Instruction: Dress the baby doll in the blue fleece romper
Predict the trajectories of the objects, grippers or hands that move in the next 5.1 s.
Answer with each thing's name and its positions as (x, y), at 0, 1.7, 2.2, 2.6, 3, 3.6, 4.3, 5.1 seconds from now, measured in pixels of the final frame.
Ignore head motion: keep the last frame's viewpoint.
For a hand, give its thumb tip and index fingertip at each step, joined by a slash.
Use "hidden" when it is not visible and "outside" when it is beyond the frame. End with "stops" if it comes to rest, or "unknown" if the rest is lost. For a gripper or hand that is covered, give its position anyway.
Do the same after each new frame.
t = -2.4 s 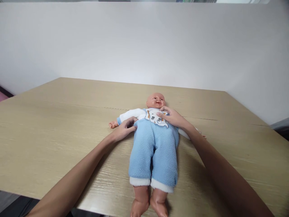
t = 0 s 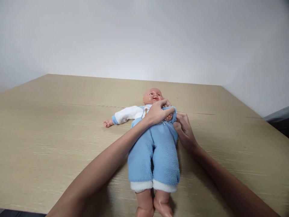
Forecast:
left hand: (173, 110)/(170, 110) (170, 106)/(167, 107) (165, 103)/(164, 100) (166, 107)/(165, 105) (166, 106)/(162, 106) (155, 102)/(154, 102) (135, 117)/(134, 121) (135, 119)/(135, 121)

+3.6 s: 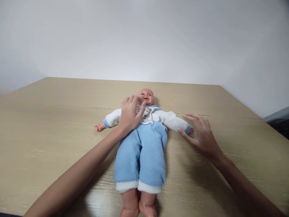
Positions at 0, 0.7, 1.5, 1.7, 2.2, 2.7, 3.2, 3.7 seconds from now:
left hand: (144, 104)/(144, 104) (125, 119)/(125, 123) (126, 121)/(126, 123) (126, 118)/(128, 120) (127, 118)/(128, 119) (127, 114)/(130, 111) (167, 127)/(169, 113) (159, 111)/(159, 105)
right hand: (179, 131)/(181, 118) (164, 121)/(168, 126) (163, 125)/(163, 130) (165, 121)/(164, 126) (167, 126)/(171, 124) (180, 130)/(183, 121) (177, 127)/(182, 119) (170, 127)/(167, 123)

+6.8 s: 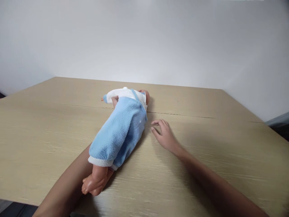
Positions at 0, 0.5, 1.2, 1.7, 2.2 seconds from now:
baby doll: hidden hidden (145, 121) (155, 127) (155, 127)
blue fleece romper: hidden hidden (143, 134) (154, 140) (154, 139)
right hand: (153, 128)/(152, 125) (171, 133)/(172, 131) (171, 131)/(171, 130) (197, 118)/(177, 118) (182, 124)/(177, 122)

